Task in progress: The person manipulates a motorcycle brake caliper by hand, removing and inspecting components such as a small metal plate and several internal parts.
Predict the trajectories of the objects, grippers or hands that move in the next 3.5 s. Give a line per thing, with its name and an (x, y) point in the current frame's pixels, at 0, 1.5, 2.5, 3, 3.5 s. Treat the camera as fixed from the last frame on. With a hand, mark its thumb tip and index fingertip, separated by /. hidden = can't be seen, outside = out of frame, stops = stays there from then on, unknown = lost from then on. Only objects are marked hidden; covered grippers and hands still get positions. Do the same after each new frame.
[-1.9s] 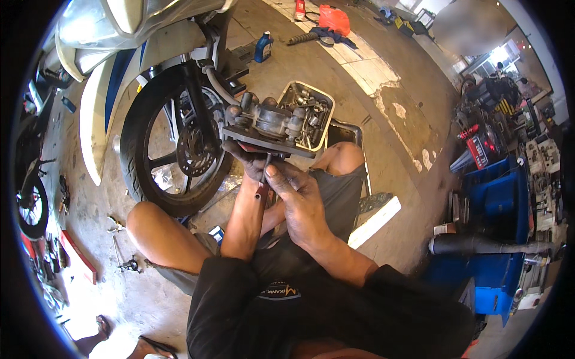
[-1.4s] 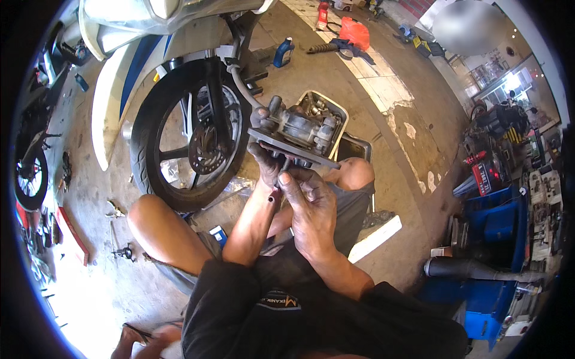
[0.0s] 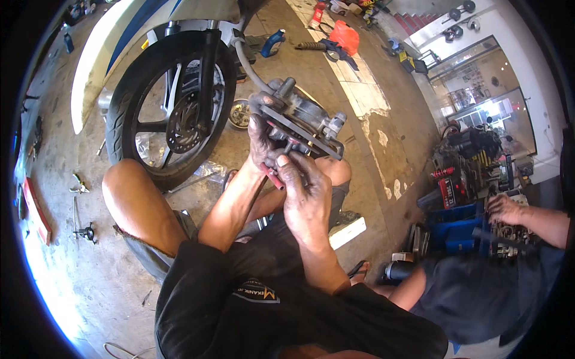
grey motorcycle brake caliper: (299, 121) (303, 96) (302, 93) stops
red T-handle piston spreader tool: (280, 162) (265, 156) (265, 146) (267, 141) (259, 151)
left hand: (242, 120)/(274, 94) (239, 98)/(276, 81) (238, 98)/(270, 86) stops
right hand: (280, 160)/(281, 157) (283, 162)/(266, 144) (287, 161)/(284, 164) (284, 160)/(285, 169) (282, 162)/(276, 163)

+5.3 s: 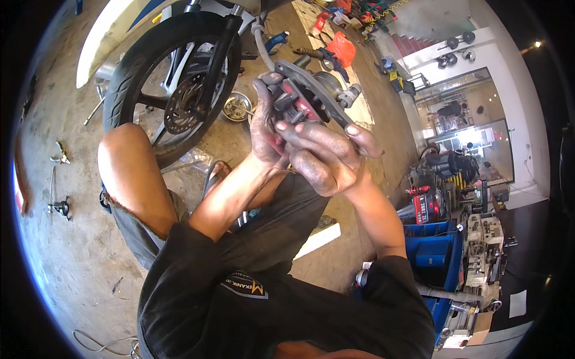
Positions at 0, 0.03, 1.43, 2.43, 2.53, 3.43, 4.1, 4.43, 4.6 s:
grey motorcycle brake caliper: (313, 93) (313, 93) (313, 96) (290, 92) (291, 90) (296, 97) (275, 87) (290, 95) (273, 89)
red T-handle piston spreader tool: (287, 127) (288, 128) (283, 128) (266, 124) (266, 124) (275, 130) (264, 121) (270, 127) (265, 123)
left hand: (255, 84)/(282, 79) (253, 84)/(281, 79) (254, 85)/(284, 77) (248, 84)/(269, 73) (244, 84)/(265, 71) (240, 94)/(264, 77) (237, 80)/(256, 66) (248, 87)/(274, 81) (242, 89)/(266, 82)
right hand: (288, 151)/(289, 151) (288, 151)/(290, 150) (289, 150)/(285, 147) (288, 152)/(277, 141) (284, 145)/(276, 142) (288, 139)/(292, 143) (279, 140)/(285, 137) (288, 150)/(276, 143) (283, 151)/(275, 144)

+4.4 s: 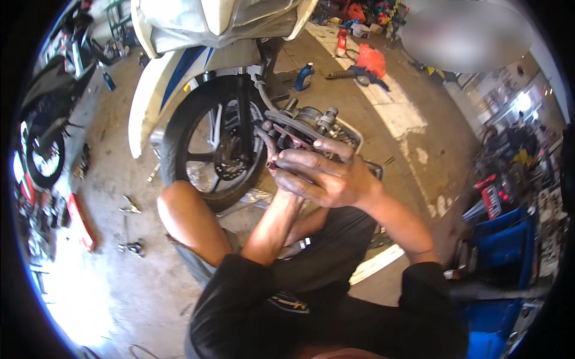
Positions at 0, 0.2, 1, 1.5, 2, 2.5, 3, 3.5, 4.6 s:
grey motorcycle brake caliper: (298, 128) (284, 128) (296, 114) (305, 102) (299, 116) (299, 118) (297, 111) (295, 108) (291, 138)
red T-handle piston spreader tool: (274, 163) (269, 161) (282, 148) (303, 128) (286, 141) (274, 147) (264, 146) (273, 152) (269, 167)
left hand: (262, 132)/(280, 121) (258, 135)/(275, 124) (252, 123)/(269, 106) (259, 103)/(281, 87) (255, 109)/(282, 95) (250, 118)/(273, 98) (246, 120)/(290, 105) (247, 120)/(282, 113) (250, 125)/(273, 107)
right hand: (295, 177)/(282, 174) (291, 180)/(281, 175) (316, 168)/(327, 167) (334, 147)/(315, 95) (332, 141)/(288, 102) (326, 146)/(303, 96) (300, 176)/(280, 163) (287, 175)/(276, 171) (298, 178)/(318, 115)

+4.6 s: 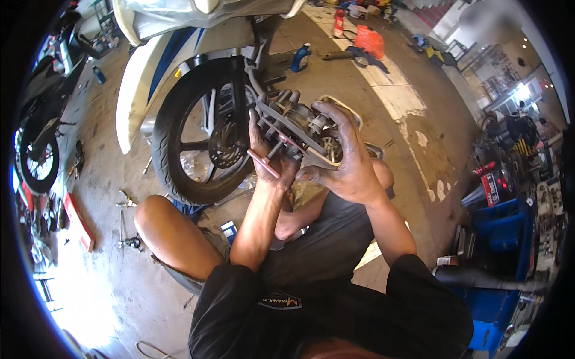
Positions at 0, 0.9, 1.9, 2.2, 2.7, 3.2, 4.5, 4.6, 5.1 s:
grey motorcycle brake caliper: (293, 126) (256, 150) (261, 148) stops
red T-handle piston spreader tool: (270, 157) (227, 169) (225, 166) (225, 169) (230, 167) (232, 160) (232, 168) (230, 164) (232, 159)
left hand: (249, 112)/(273, 92) (221, 131)/(240, 120) (228, 174)/(224, 162) (229, 180)/(223, 157) (221, 169)/(226, 153) (222, 149)/(234, 163) (215, 153)/(230, 176) (218, 151)/(230, 170) (227, 154)/(235, 161)
right hand: (302, 170)/(324, 102) (256, 122)/(245, 121) (265, 124)/(248, 125) (265, 126)/(250, 124) (262, 124)/(249, 119) (266, 114)/(252, 125) (266, 118)/(254, 128) (265, 116)/(254, 126) (266, 118)/(252, 122)

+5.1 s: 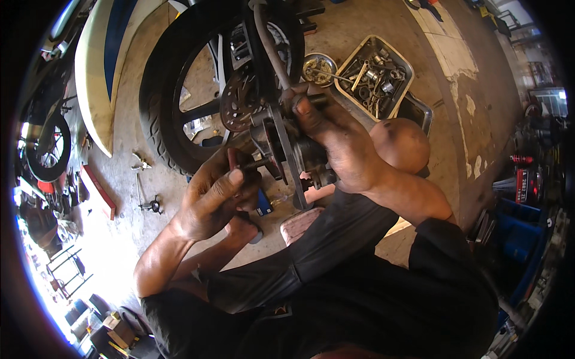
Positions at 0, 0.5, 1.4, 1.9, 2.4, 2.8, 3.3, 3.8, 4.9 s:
grey motorcycle brake caliper: (293, 148) (295, 147) (301, 139) (301, 140) (309, 145) (315, 137) (342, 124) (338, 129) (340, 113)
red T-handle piston spreader tool: (245, 166) (244, 170) (245, 159) (248, 165) (263, 154) (261, 158) (298, 139) (310, 125) (307, 137)
left hand: (236, 167)/(252, 160) (243, 185)/(234, 155) (247, 181)/(241, 144) (248, 175)/(241, 148) (238, 168)/(245, 160) (251, 167)/(245, 121) (277, 118)/(322, 76) (275, 69)/(327, 65) (309, 66)/(325, 69)
right hand: (302, 99)/(277, 98) (301, 100)/(276, 97) (308, 84)/(279, 104) (313, 86)/(283, 106) (325, 86)/(285, 104) (333, 92)/(298, 100) (356, 83)/(346, 74) (400, 121)/(286, 124) (330, 127)/(325, 113)

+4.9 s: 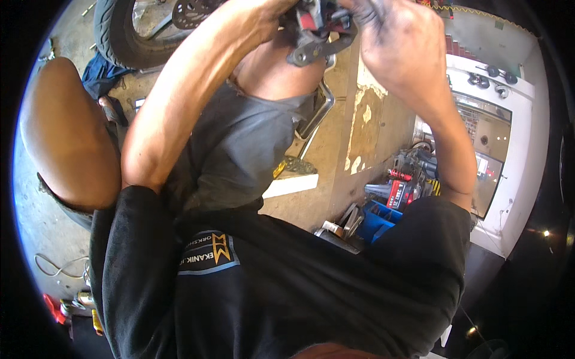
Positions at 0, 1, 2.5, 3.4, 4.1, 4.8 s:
grey motorcycle brake caliper: (319, 27) (287, 11) (268, 31) (295, 37) (276, 30) (256, 40)
red T-handle piston spreader tool: (316, 13) outside (262, 11) (301, 26) (291, 29) (268, 22)
right hand: (349, 12)/(345, 5) outside (288, 26)/(286, 5) (314, 19)/outside outside (243, 22)/outside

